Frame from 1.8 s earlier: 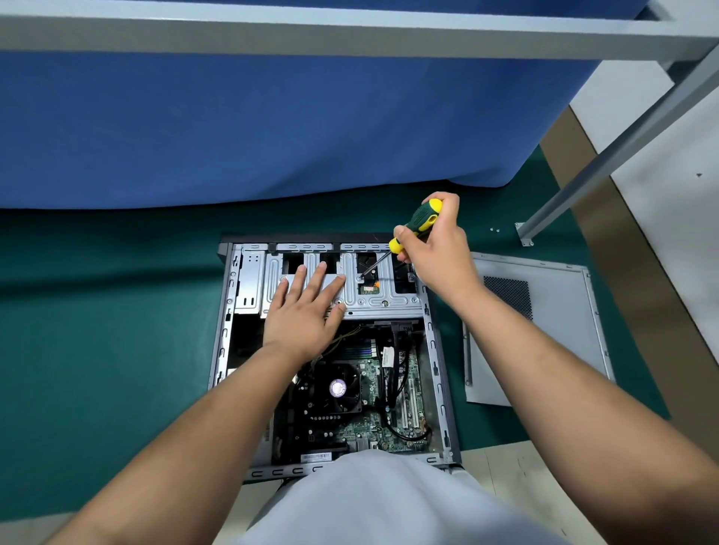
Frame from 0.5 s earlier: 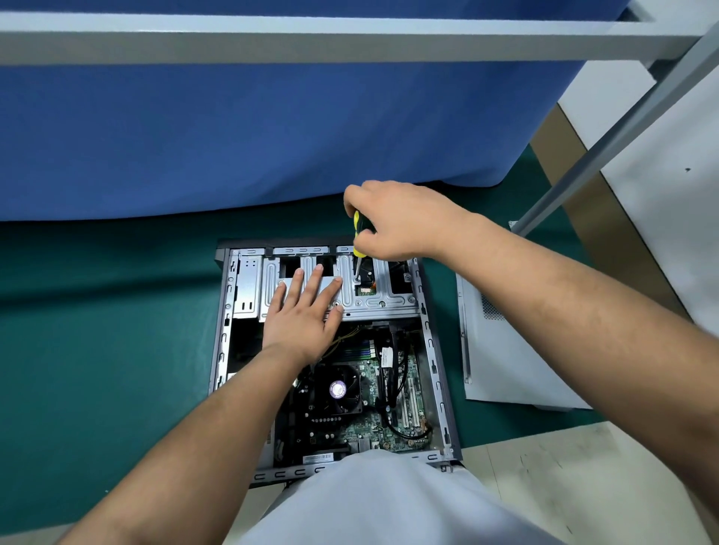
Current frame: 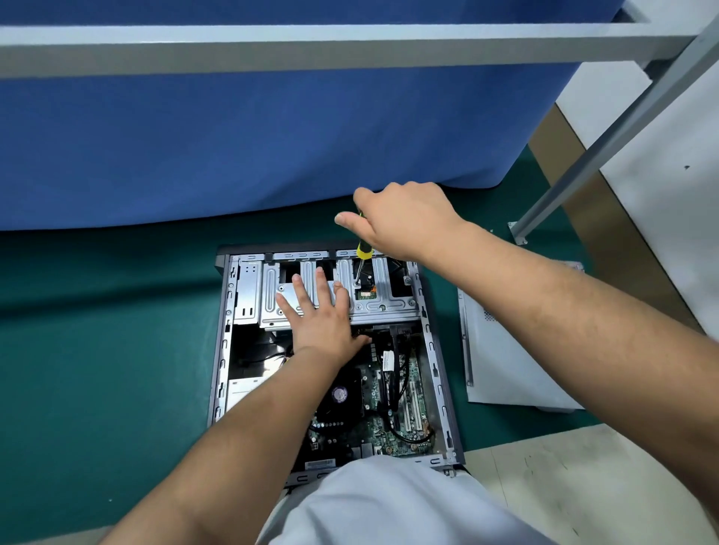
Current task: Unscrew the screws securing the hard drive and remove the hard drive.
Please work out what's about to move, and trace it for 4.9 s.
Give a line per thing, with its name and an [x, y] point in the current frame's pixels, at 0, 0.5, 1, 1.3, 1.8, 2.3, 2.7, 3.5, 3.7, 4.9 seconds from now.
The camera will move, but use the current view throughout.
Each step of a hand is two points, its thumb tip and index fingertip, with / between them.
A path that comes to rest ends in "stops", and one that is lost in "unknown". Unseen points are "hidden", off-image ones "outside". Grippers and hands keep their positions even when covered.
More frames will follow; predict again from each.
green and yellow screwdriver: [364, 248] [363, 244] [365, 254] [368, 249] [371, 238] [375, 251] [379, 239] [421, 221] [432, 234] [473, 303]
small silver screw: [356, 284] [357, 284] [357, 284] [359, 284] [358, 283] [358, 283] [358, 282] [365, 263] [365, 267] [406, 285]
left hand: [369, 333]/[333, 281] [364, 332]/[333, 283] [364, 331]/[333, 283] [365, 331]/[334, 282] [365, 331]/[334, 282] [365, 331]/[334, 283] [364, 331]/[334, 283] [370, 331]/[335, 284] [360, 297]/[340, 271] [406, 292]/[406, 281]
right hand: [341, 214]/[370, 206] [355, 235]/[362, 210] [356, 229]/[365, 215] [357, 228]/[365, 215] [364, 240]/[361, 216] [365, 229]/[371, 215] [377, 233]/[382, 212] [434, 197]/[439, 198] [446, 213]/[450, 214] [432, 278]/[436, 276]

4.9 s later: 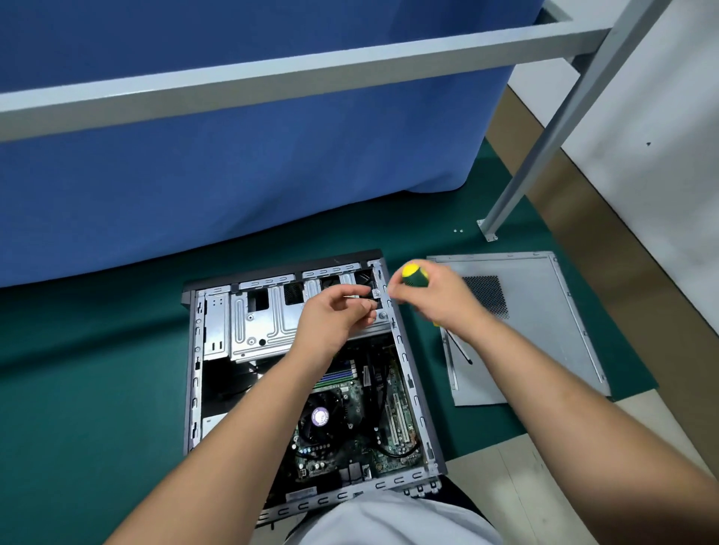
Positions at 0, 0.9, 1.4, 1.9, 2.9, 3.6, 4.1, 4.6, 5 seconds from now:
green and yellow screwdriver: [433, 311] [476, 278] [474, 225] [478, 254] [412, 268] [401, 247] [384, 251] stops
left hand: [368, 308]/[367, 297] [372, 261]/[375, 250] [369, 254]/[361, 254] [370, 256]/[363, 249] [357, 342]/[370, 305] [350, 345]/[364, 295] [355, 344]/[364, 295] [357, 345]/[365, 298] [353, 344]/[359, 303]
right hand: [390, 291]/[394, 288] [452, 257]/[451, 258] [464, 234]/[468, 234] [462, 226]/[469, 229] [406, 258]/[428, 221] [397, 244]/[414, 212] [370, 221]/[402, 218] [368, 226]/[375, 213] [367, 221]/[400, 211]

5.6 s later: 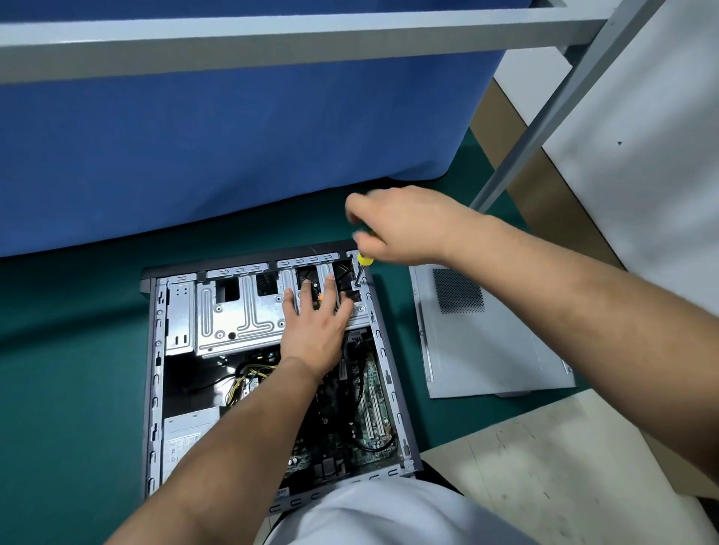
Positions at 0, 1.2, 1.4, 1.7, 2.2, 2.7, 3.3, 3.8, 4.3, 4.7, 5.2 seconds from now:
green and yellow screwdriver: [366, 257] [366, 253] [363, 255] [366, 256] [372, 253] [382, 252] [402, 243] [411, 254] [412, 259] [441, 255] [418, 270]
small silver screw: [355, 285] [355, 286] [355, 287] [354, 286] [354, 285] [354, 285] [361, 275] [348, 280] [347, 286] [354, 292] [373, 277]
left hand: [328, 336]/[336, 300] [326, 335]/[336, 299] [326, 335]/[335, 299] [325, 334]/[335, 298] [324, 337]/[334, 300] [325, 334]/[336, 298] [329, 346]/[344, 290] [338, 283]/[357, 285] [342, 293]/[354, 284] [352, 297]/[357, 292] [378, 281]/[384, 280]
right hand: [358, 237]/[360, 219] [350, 231]/[366, 208] [362, 250]/[353, 225] [365, 253]/[350, 229] [371, 234]/[370, 217] [399, 246]/[375, 236] [417, 239]/[399, 224] [437, 251]/[425, 231] [432, 254]/[438, 220] [425, 241]/[415, 246] [386, 279]/[388, 272]

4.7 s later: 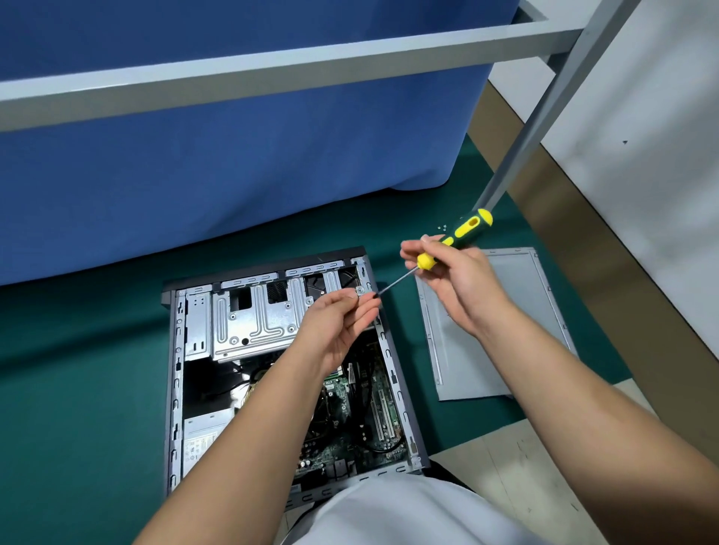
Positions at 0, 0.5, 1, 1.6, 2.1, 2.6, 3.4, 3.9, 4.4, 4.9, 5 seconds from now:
green and yellow screwdriver: [435, 254] [415, 271] [415, 277] [457, 254] [450, 219] [455, 217] [429, 304] [413, 305] [410, 308] stops
small silver screw: [359, 297] [381, 279] [388, 283] hidden hidden hidden hidden hidden hidden hidden hidden
left hand: [355, 299]/[360, 294] [379, 283]/[385, 282] [385, 283]/[383, 280] [373, 250]/[365, 240] [365, 252]/[355, 252] [364, 253]/[353, 253] [330, 315]/[325, 287] [329, 331]/[319, 298] [329, 335]/[318, 298] [320, 343]/[320, 314] [317, 354]/[318, 327]
right hand: [419, 242]/[410, 247] [386, 280]/[388, 274] [388, 287]/[392, 285] [440, 251]/[442, 249] [443, 224]/[446, 227] [447, 221]/[450, 225] [411, 312]/[408, 300] [410, 323]/[405, 316] [408, 332]/[401, 310] [358, 361]/[363, 355] [350, 368]/[363, 365]

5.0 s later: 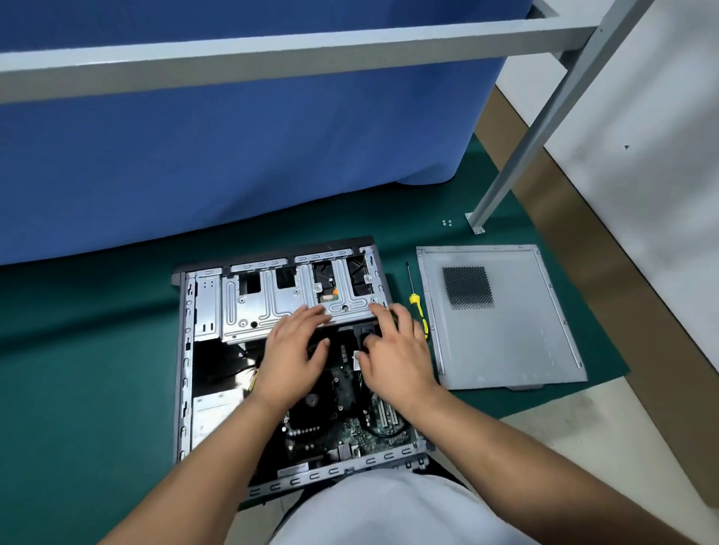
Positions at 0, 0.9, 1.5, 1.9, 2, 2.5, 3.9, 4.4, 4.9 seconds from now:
hard drive: [328, 288] [355, 343] [340, 373] [297, 353] [297, 331] [310, 291] [304, 282] [285, 282] [288, 280]
yellow and black power cable: [285, 365] [285, 365] [285, 365] [309, 356] [317, 353] [350, 340] [351, 326] [312, 348] [312, 348]
left hand: [326, 338]/[327, 313] [341, 340]/[343, 341] [327, 386]/[325, 382] [292, 376]/[285, 368] [291, 355]/[281, 345] [326, 317]/[309, 296] [326, 304]/[299, 292] [305, 302]/[289, 296] [310, 301]/[288, 293]
right hand: [359, 354]/[371, 352] [370, 390]/[379, 397] [380, 412]/[391, 413] [352, 387]/[358, 376] [349, 367]/[357, 379] [347, 333]/[338, 343] [346, 308]/[343, 322] [372, 315]/[364, 311] [328, 314]/[327, 328]

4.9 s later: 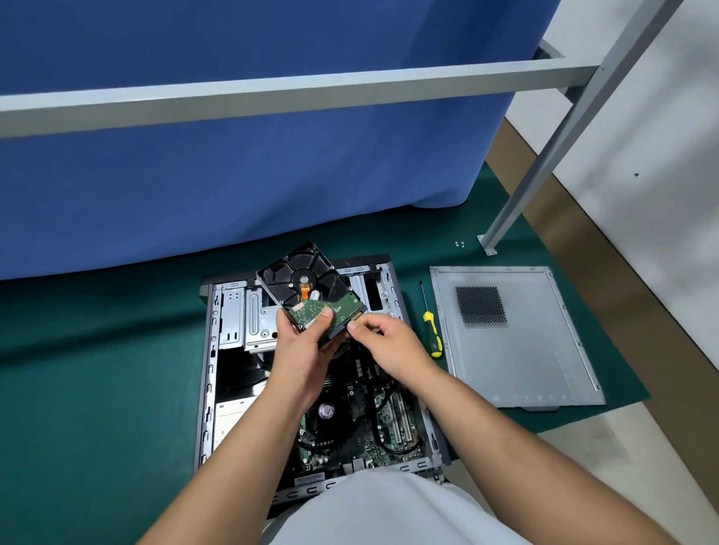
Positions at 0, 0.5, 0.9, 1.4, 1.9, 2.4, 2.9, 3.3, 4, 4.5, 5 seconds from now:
hard drive: [310, 291] [316, 291] [314, 291] [280, 290] [299, 296] [337, 281] [357, 289] [394, 276] [437, 238] [423, 226] [426, 223]
left hand: [331, 310]/[311, 302] [338, 311]/[314, 299] [339, 308]/[318, 308] [305, 305]/[290, 300] [304, 299]/[297, 302] [298, 288]/[308, 295] [333, 279]/[332, 283] [376, 262]/[382, 269] [351, 253]/[337, 265] stops
right hand: [348, 323]/[347, 336] [351, 325]/[345, 338] [353, 319]/[350, 334] [365, 332]/[361, 344] [341, 340]/[347, 291] [364, 300]/[365, 295] [376, 320]/[411, 282] [373, 314]/[406, 294] [419, 247]/[443, 231] [403, 237]/[436, 222] [398, 254]/[400, 256]

